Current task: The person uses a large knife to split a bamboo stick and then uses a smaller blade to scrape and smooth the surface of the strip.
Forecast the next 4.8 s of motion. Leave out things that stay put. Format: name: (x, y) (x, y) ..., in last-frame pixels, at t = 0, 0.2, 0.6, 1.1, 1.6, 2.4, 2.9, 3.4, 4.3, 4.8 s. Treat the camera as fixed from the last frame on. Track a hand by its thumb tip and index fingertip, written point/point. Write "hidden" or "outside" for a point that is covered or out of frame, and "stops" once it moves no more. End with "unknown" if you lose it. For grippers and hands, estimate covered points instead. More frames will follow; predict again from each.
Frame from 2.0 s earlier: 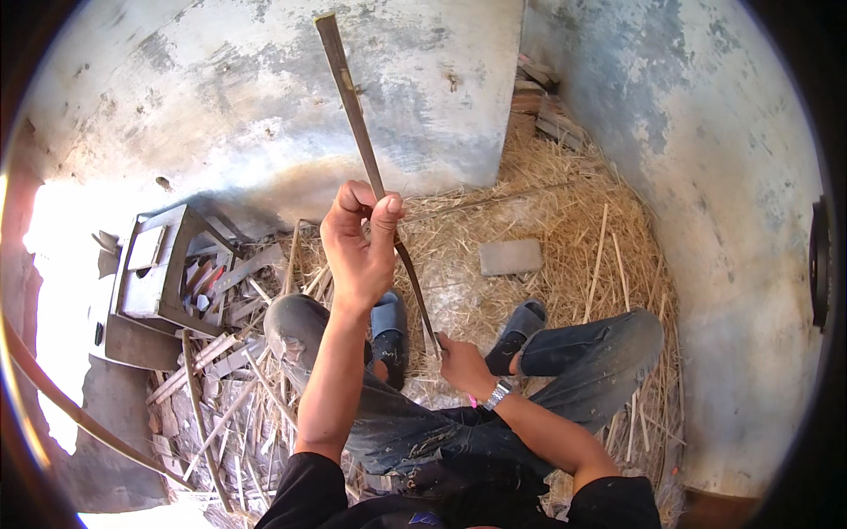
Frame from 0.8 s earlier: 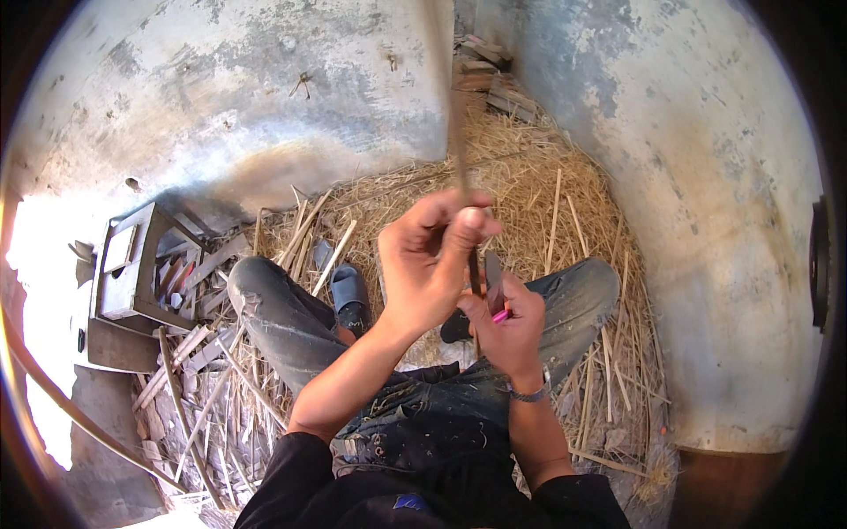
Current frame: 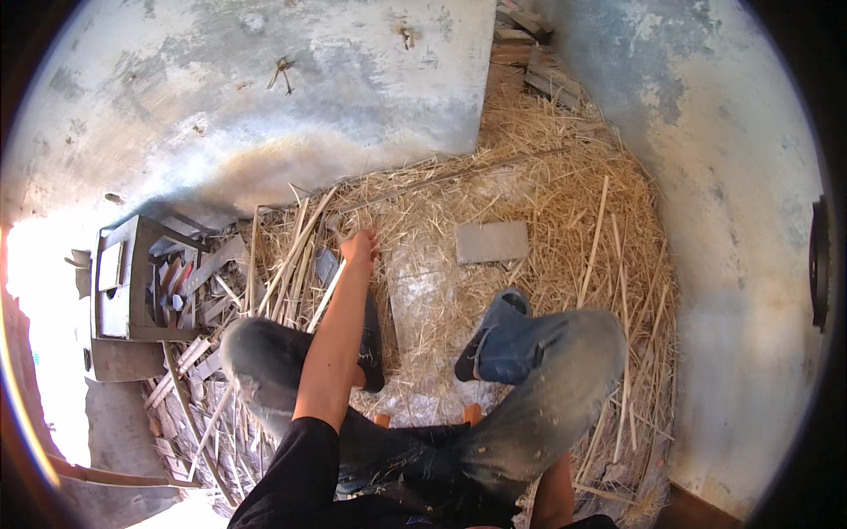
long bamboo stick with a node: (450, 177) (450, 177) (452, 173) (435, 167) (316, 431) (507, 496) (533, 454) (545, 490) (528, 475) outside
small knife with pink handle: hidden hidden hidden hidden (628, 397) (638, 397) (571, 414) (528, 421) (537, 422) (530, 410)
left hand: (367, 229)/(370, 230) (361, 221)/(351, 212) (374, 221)/(368, 214) (336, 200)/(333, 185) (231, 268)/(227, 251) (344, 383)/(359, 368) (376, 379)/(381, 337) (338, 360)/(335, 325) (352, 378)/(363, 352) (261, 360)/(261, 333)
right hand: (580, 400)/(581, 408) (562, 401)/(564, 409) (559, 402)/(563, 409) (573, 376)/(577, 382) (673, 351)/(675, 332) (669, 387)/(664, 375) (564, 422)/(571, 431) (549, 450)/(567, 463) (522, 425)/(535, 421) (512, 415)/(526, 417)

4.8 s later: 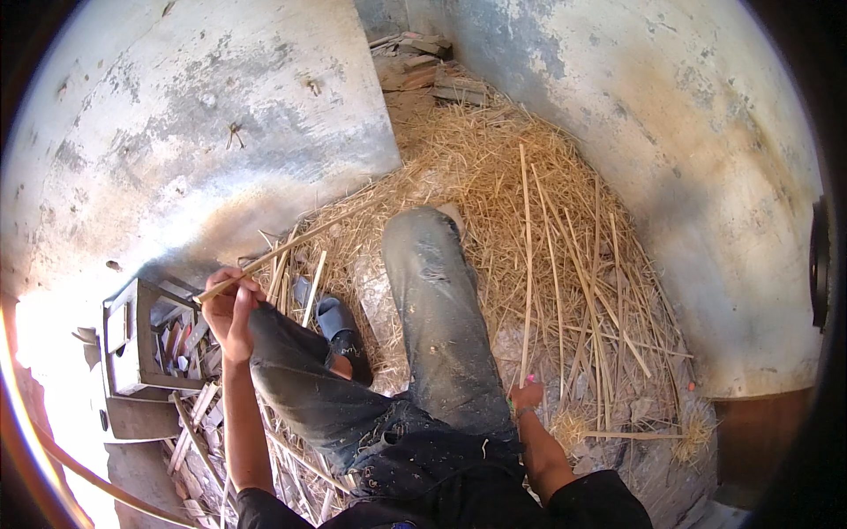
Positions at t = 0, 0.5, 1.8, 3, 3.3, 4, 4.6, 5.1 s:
long bamboo stick with a node: (291, 243) (230, 257) (223, 237) (243, 215) (246, 206) (247, 210) (244, 208) (279, 173)
small knife with pink handle: (532, 380) (567, 381) (539, 412) stops
left hand: (238, 285)/(239, 271) (118, 296)/(118, 277) (161, 216)/(176, 206) (177, 183)/(200, 176) (197, 179)/(218, 174) (193, 183)/(214, 177) (186, 161)/(210, 156) (242, 104)/(242, 94)
right hand: (513, 387)/(529, 386) (562, 391)/(565, 391) (583, 443)/(581, 443) (590, 442)/(589, 446) (590, 442)/(589, 446) (582, 437)/(581, 443) (650, 384)/(646, 383) (408, 281)/(416, 232)

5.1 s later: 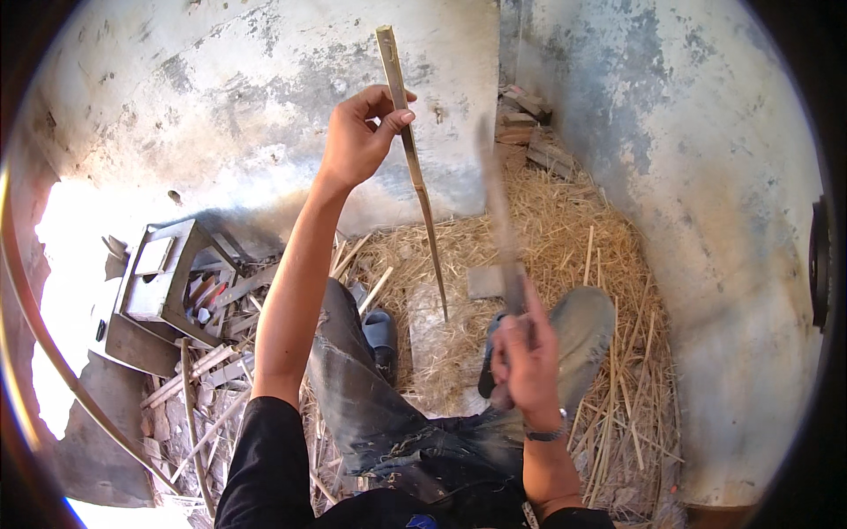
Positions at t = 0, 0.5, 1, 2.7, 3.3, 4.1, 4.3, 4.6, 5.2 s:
long bamboo stick with a node: (421, 189) (415, 192) (423, 199) (426, 199) (428, 190) (436, 191) (439, 190) (441, 191) (446, 191)
large curved knife: (504, 245) (569, 247) (490, 294) (455, 311) (499, 259) (532, 143) (526, 140) (519, 140) (506, 150)
left hand: (411, 113)/(409, 103) (408, 117)/(401, 115) (412, 122)/(403, 123) (420, 118)/(413, 120) (425, 113)/(410, 114) (440, 114)/(420, 115) (445, 115)/(422, 115) (448, 115)/(427, 113) (452, 117)/(433, 113)
right hand: (510, 322)/(522, 284) (555, 303)/(559, 261) (512, 343)/(523, 304) (459, 359)/(472, 330) (482, 330)/(504, 296) (551, 237)/(560, 148) (535, 236)/(549, 147) (523, 243)/(540, 161) (523, 250)/(535, 160)

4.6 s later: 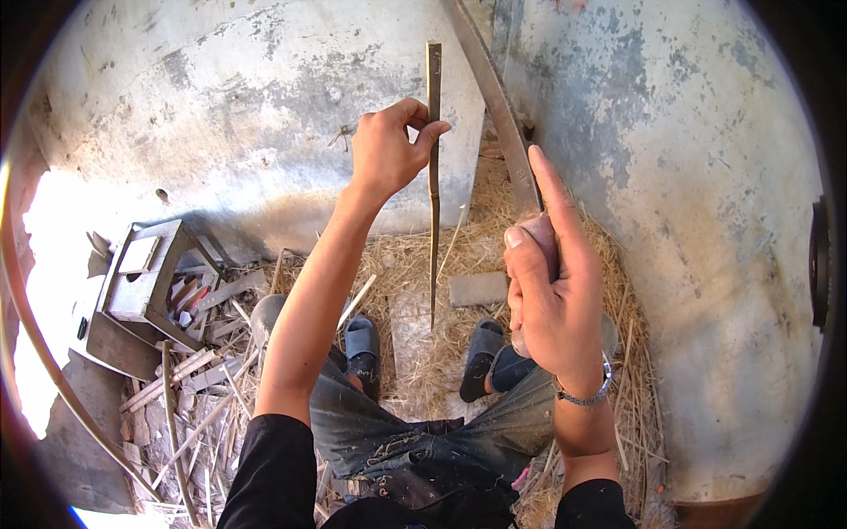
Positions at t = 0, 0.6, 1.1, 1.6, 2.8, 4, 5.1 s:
long bamboo stick with a node: (434, 196) (438, 196) (437, 196) (441, 195) (440, 193) (428, 199) (453, 204)
large curved knife: (513, 148) (502, 156) (513, 152) (502, 156) (496, 151) (507, 158) (520, 206)
left hand: (444, 125)/(425, 123) (448, 128)/(429, 123) (448, 126)/(430, 122) (450, 128)/(433, 120) (438, 53)/(430, 49) outside/(418, 33) (469, 64)/(459, 58)
right hand: (516, 236)/(530, 167) (516, 243)/(527, 166) (518, 240)/(535, 168) (509, 243)/(526, 171) (511, 246)/(526, 174) (547, 257)/(548, 188) (530, 288)/(543, 272)

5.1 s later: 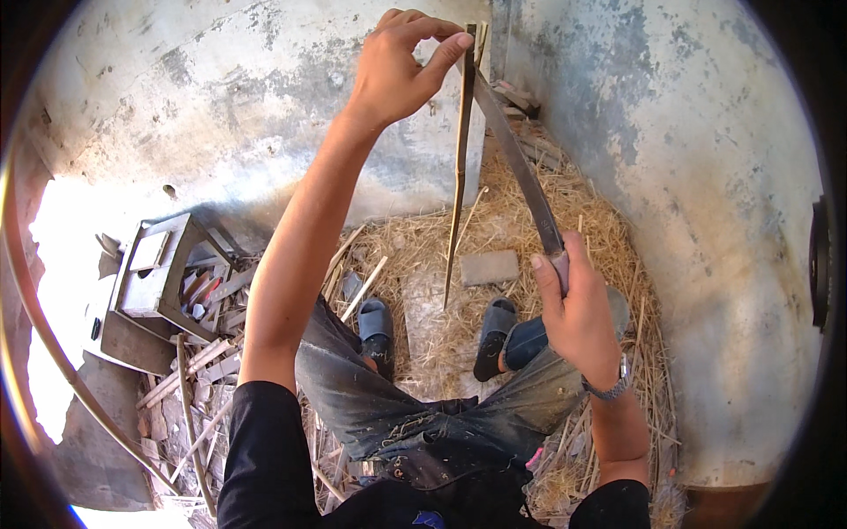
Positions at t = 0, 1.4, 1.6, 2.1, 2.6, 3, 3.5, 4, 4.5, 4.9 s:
long bamboo stick with a node: (459, 179) (433, 173) (447, 167) (419, 178) (415, 160) (424, 160) (426, 159) (422, 159) (407, 166) (409, 166)
large curved knife: (525, 179) (490, 195) (502, 181) (479, 198) (463, 201) (475, 197) (468, 198) (478, 196) (457, 229) (513, 164)
left hand: (467, 40)/(457, 35) (409, 27)/(433, 52) (438, 63)/(432, 84) (400, 96)/(401, 113) (384, 86)/(398, 82) (422, 81)/(414, 70) (420, 83)/(408, 64) (420, 58)/(413, 50) (392, 59)/(387, 47) (392, 61)/(391, 54)
right hand: (539, 260)/(552, 245) (526, 274)/(535, 269) (534, 259)/(547, 255) (514, 264)/(534, 270) (491, 264)/(509, 268) (504, 248)/(509, 260) (493, 254)/(505, 261) (504, 235)/(501, 253) (485, 283)/(493, 290) (531, 240)/(526, 243)

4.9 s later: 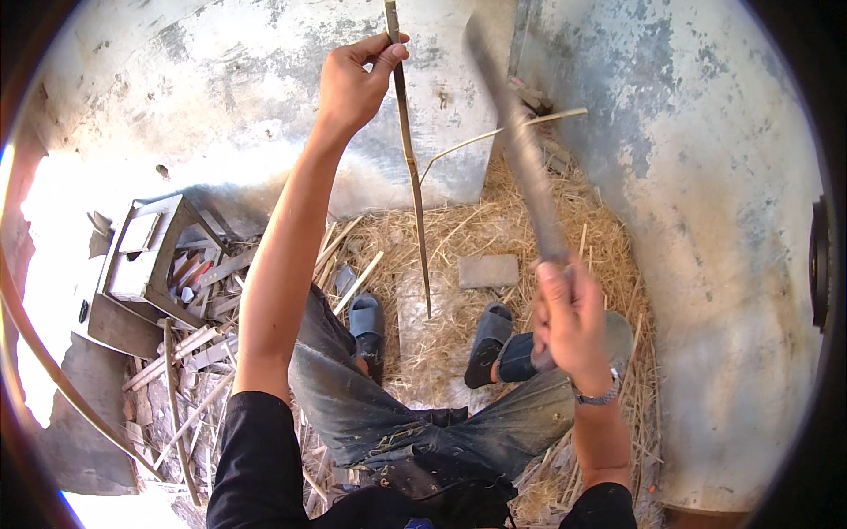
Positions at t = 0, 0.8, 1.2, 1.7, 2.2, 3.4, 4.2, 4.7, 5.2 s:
long bamboo stick with a node: (413, 168) (397, 172) (403, 177) (407, 180) (425, 165) (415, 172) (429, 174) (438, 169) (417, 166)
large curved knife: (532, 179) (562, 164) (472, 203) (458, 279) (487, 233) (609, 162) (470, 275) (470, 256) (506, 173)
left hand: (403, 48)/(403, 40) (380, 56)/(388, 55) (390, 60)/(395, 59) (405, 62)/(408, 60) (420, 56)/(425, 53) (406, 65)/(411, 59) (436, 59)/(437, 54) (422, 55)/(417, 48) (394, 48)/(382, 53)
right hand: (544, 267)/(536, 266) (535, 258)/(519, 264) (502, 279)/(496, 288) (490, 326)/(503, 342) (513, 278)/(506, 291) (601, 254)/(562, 247) (473, 313)/(478, 309) (485, 300)/(482, 312) (503, 240)/(490, 247)

